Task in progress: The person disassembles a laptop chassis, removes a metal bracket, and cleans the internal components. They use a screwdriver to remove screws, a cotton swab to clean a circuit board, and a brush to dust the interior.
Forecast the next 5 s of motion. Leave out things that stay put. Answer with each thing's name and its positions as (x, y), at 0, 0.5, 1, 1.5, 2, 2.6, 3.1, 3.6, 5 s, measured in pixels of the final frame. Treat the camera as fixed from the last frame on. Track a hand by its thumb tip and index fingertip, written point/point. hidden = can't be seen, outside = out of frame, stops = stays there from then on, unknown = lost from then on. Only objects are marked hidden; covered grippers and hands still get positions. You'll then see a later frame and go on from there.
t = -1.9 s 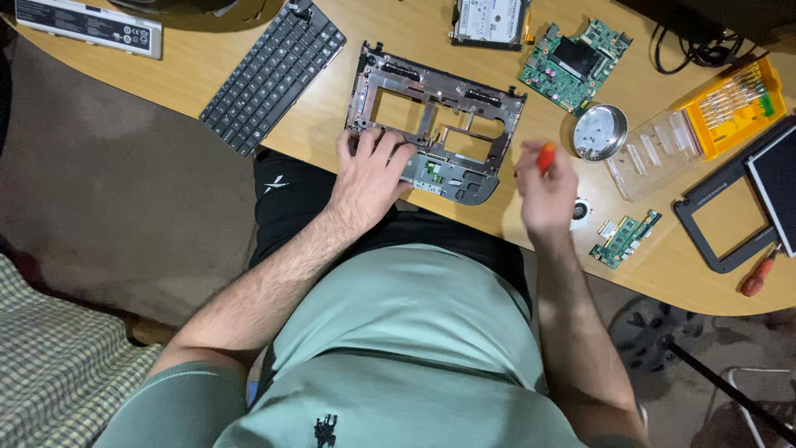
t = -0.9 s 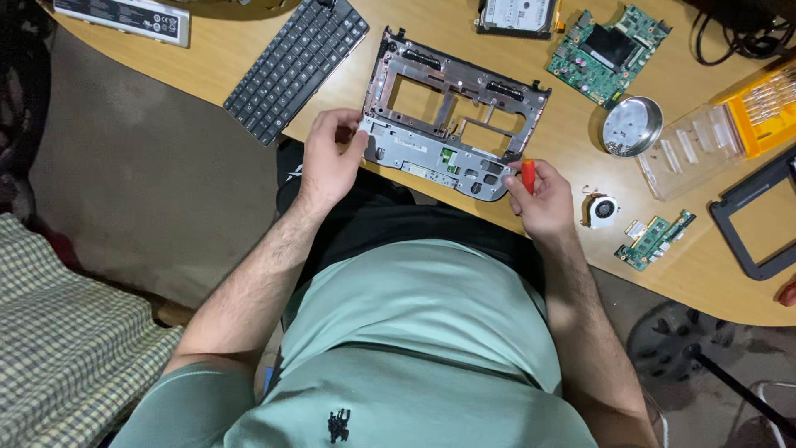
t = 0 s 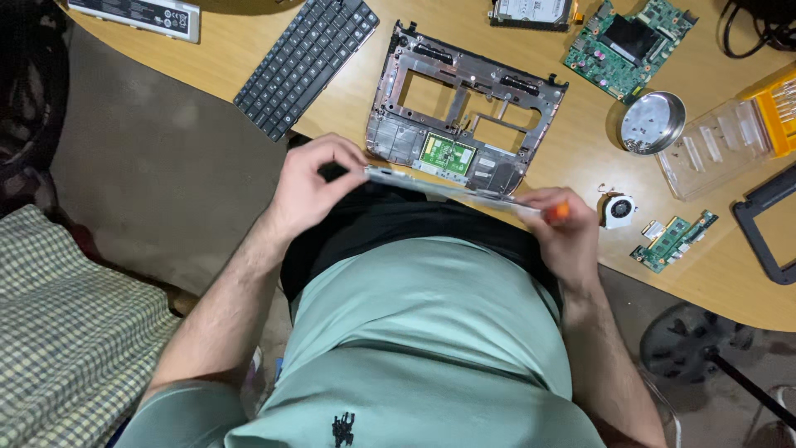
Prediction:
silver metal bracket plate: (445, 190) (449, 208) (455, 199) (336, 64) (320, 39) (325, 53) stops
orange-handled screwdriver: (558, 213) (553, 262) (578, 216) (561, 196) (555, 185) (560, 175) (562, 164) stops
left hand: (370, 174)/(362, 174) (364, 185)/(356, 201) (367, 183)/(376, 182) (272, 114)/(282, 111) (257, 86)/(253, 83) (293, 102)/(291, 104) (385, 147)/(369, 116) (435, 131)/(462, 100) (444, 151)/(445, 144)
right hand: (514, 211)/(528, 207) (536, 225)/(535, 238) (549, 200)/(553, 186) (556, 205)/(565, 183) (552, 188)/(561, 174) (560, 186)/(573, 175) (508, 197)/(529, 169) (509, 192)/(528, 168) (509, 190)/(526, 171)

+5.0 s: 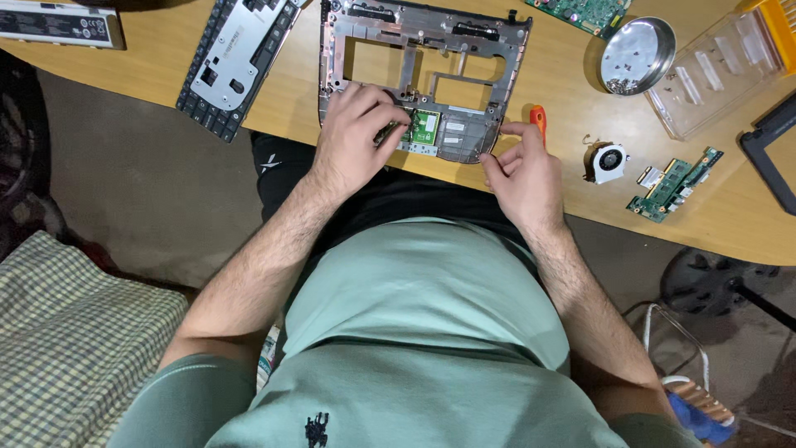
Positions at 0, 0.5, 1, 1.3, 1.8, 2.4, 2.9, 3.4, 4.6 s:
left hand: (405, 127)/(404, 119) (400, 126)/(400, 110) (418, 164)/(416, 131) (422, 165)/(416, 132) (420, 166)/(416, 128) (422, 162)/(415, 125) (419, 155)/(413, 125) (405, 155)/(404, 145) (188, 16)/(183, 23)

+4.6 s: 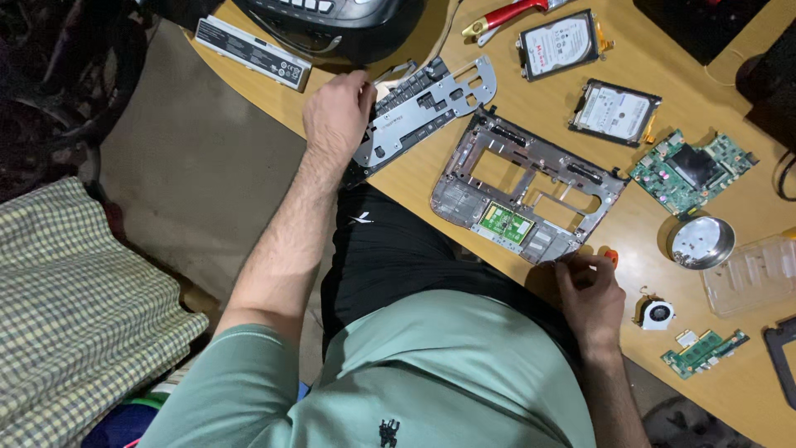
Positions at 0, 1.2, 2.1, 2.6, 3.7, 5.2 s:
short white ribbon cable: (379, 90) (531, 282) (533, 297) (534, 293) (537, 297) (530, 310)
left hand: (370, 89)/(363, 92) (517, 287)/(520, 286) (526, 290)/(531, 289) (529, 294)/(537, 280) (538, 304)/(549, 294) (535, 313)/(528, 308)
right hand: (559, 266)/(576, 266) (538, 291)/(534, 274) (534, 305)/(548, 305) (537, 303)/(550, 295) (544, 304)/(570, 302) (548, 332)/(565, 317)

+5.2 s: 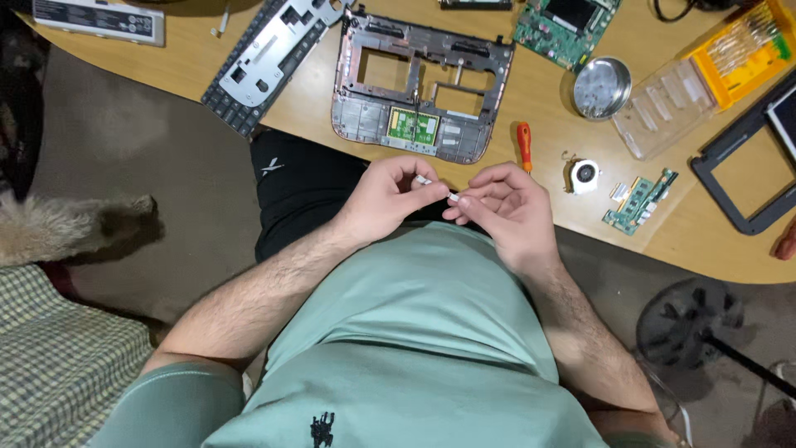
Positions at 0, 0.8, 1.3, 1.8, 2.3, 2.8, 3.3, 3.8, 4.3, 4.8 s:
short white ribbon cable: (438, 189) (443, 192) (463, 211) (460, 199) (471, 189) (466, 211) (470, 210) (452, 167) (434, 117) (431, 114)
left hand: (442, 190)/(436, 189) (452, 201)/(453, 196) (458, 216)/(451, 208) (444, 204)/(447, 200) (444, 200)/(450, 194) (455, 212)/(456, 206) (446, 204)/(444, 208) (428, 170)/(425, 173) (408, 141)/(414, 137) (403, 145)/(416, 128)
right hand: (461, 205)/(472, 184) (457, 216)/(469, 190) (465, 207)/(467, 196) (452, 206)/(454, 193) (454, 197)/(457, 185) (464, 209)/(464, 217) (449, 204)/(450, 205) (440, 166)/(437, 161) (433, 120)/(426, 112) (427, 115)/(424, 107)

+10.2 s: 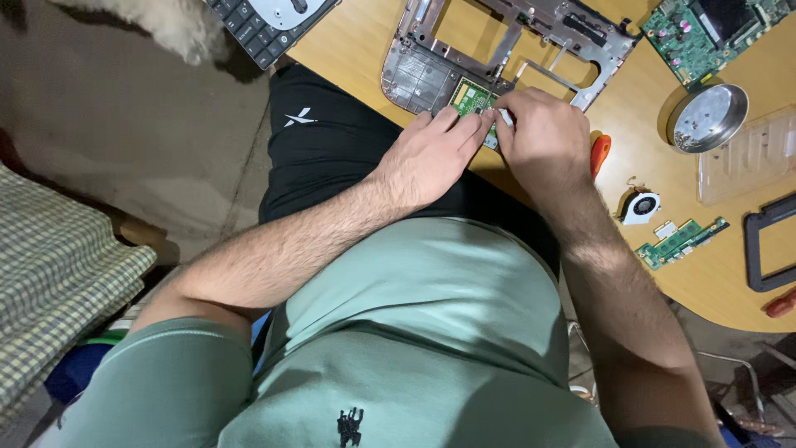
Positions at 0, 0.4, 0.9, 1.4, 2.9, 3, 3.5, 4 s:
short white ribbon cable: (505, 116) (511, 114) (507, 115) (503, 115) (503, 91) (503, 92) (507, 87) (512, 100)
right hand: (499, 113)/(496, 111) (503, 111)/(500, 108) (505, 115)/(501, 107) (514, 122)/(504, 102) (525, 75)/(511, 70) (527, 77)/(513, 67) (510, 110)/(530, 80) (522, 101)/(516, 92)

